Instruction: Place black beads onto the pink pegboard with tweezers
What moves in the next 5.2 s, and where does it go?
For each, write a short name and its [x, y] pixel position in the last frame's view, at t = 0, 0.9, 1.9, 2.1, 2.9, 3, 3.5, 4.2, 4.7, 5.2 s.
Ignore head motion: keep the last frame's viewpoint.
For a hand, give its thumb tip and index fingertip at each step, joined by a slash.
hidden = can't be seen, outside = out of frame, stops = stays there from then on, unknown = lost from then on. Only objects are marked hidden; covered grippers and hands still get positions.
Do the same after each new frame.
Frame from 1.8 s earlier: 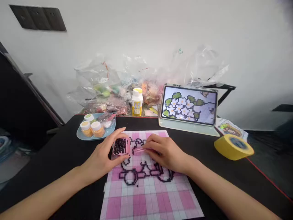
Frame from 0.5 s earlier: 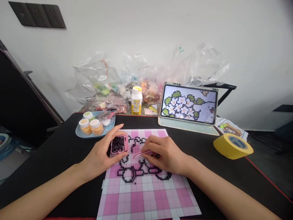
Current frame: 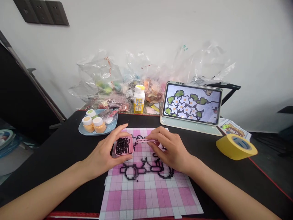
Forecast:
small pink tray of black beads: [123, 146] [126, 150] [126, 152] [126, 151] [122, 144] stops
pink tweezers: [146, 141] [141, 149] [140, 148] [140, 148] [148, 146] [148, 145] [148, 145] [144, 144] [143, 145] [143, 147]
left hand: [132, 155]/[127, 124] [135, 161]/[131, 128] [134, 163]/[131, 129] [134, 163]/[131, 129] [129, 152]/[128, 125] [129, 152]/[128, 126] [130, 153]/[127, 125] [129, 149]/[126, 124] stops
right hand: [150, 142]/[146, 140] [146, 148]/[141, 146] [145, 147]/[139, 147] [144, 148]/[140, 146] [149, 147]/[148, 147] [150, 145]/[149, 146] [149, 145]/[149, 146] [146, 144]/[146, 146] [144, 145]/[144, 146] [144, 146]/[144, 147]

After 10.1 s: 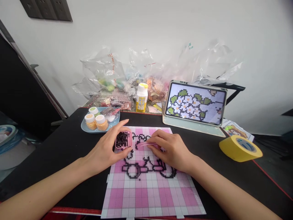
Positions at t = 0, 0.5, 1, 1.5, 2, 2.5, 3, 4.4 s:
pink tweezers: [146, 144] [147, 143] [145, 145] [151, 138] [145, 143] [144, 144] [145, 147] [144, 144]
right hand: [149, 144]/[146, 143] [149, 143]/[148, 143] [148, 145]/[145, 144] [152, 137]/[151, 138] [149, 143]/[145, 143] [149, 144]/[145, 144] [148, 147]/[147, 147] [149, 145]/[144, 142]

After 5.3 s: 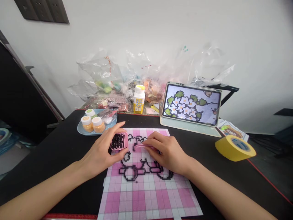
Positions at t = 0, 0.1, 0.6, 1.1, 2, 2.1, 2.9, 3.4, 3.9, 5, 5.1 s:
small pink tray of black beads: [119, 141] [119, 141] [119, 141] [119, 142] [119, 142] [119, 142] [119, 142] [120, 141] [123, 147] stops
left hand: [126, 147]/[125, 123] [126, 147]/[125, 123] [126, 147]/[124, 123] [126, 146]/[124, 122] [126, 146]/[124, 123] [126, 147]/[124, 123] [126, 147]/[125, 122] [126, 147]/[124, 122] [130, 156]/[128, 125] [132, 159]/[129, 127] [132, 159]/[129, 127]

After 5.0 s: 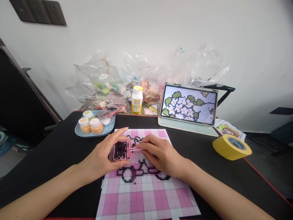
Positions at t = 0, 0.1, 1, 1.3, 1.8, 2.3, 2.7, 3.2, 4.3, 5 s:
pink tweezers: [137, 150] [137, 149] [137, 149] [139, 146] [143, 147] [143, 148] [142, 148] [142, 148] [139, 149] [139, 150]
left hand: [130, 161]/[127, 128] [130, 160]/[127, 128] [131, 161]/[128, 129] [130, 160]/[127, 128] [128, 153]/[124, 124] [128, 154]/[124, 125] [128, 154]/[124, 125] [128, 154]/[124, 125] [132, 163]/[127, 129] [132, 163]/[127, 129]
right hand: [144, 150]/[136, 148] [144, 149]/[136, 147] [143, 149]/[136, 147] [145, 146]/[138, 145] [144, 147]/[144, 148] [145, 148]/[144, 148] [145, 147]/[143, 148] [144, 148]/[142, 147] [142, 150]/[139, 148] [142, 151]/[139, 149]

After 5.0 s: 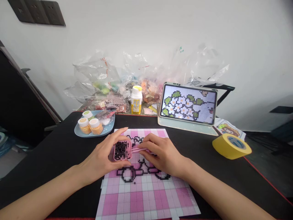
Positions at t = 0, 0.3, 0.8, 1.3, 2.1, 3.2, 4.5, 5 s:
pink tweezers: [139, 150] [138, 149] [138, 149] [138, 150] [143, 146] [139, 147] [144, 146] [144, 147]
left hand: [131, 162]/[127, 128] [131, 162]/[127, 128] [131, 158]/[125, 126] [131, 161]/[126, 127] [128, 154]/[123, 124] [132, 163]/[127, 128] [129, 156]/[124, 125] [130, 158]/[125, 125]
right hand: [141, 150]/[138, 148] [141, 149]/[139, 148] [142, 150]/[139, 148] [140, 150]/[138, 148] [145, 146]/[144, 147] [143, 147]/[137, 145] [146, 145]/[146, 147] [145, 146]/[144, 148]

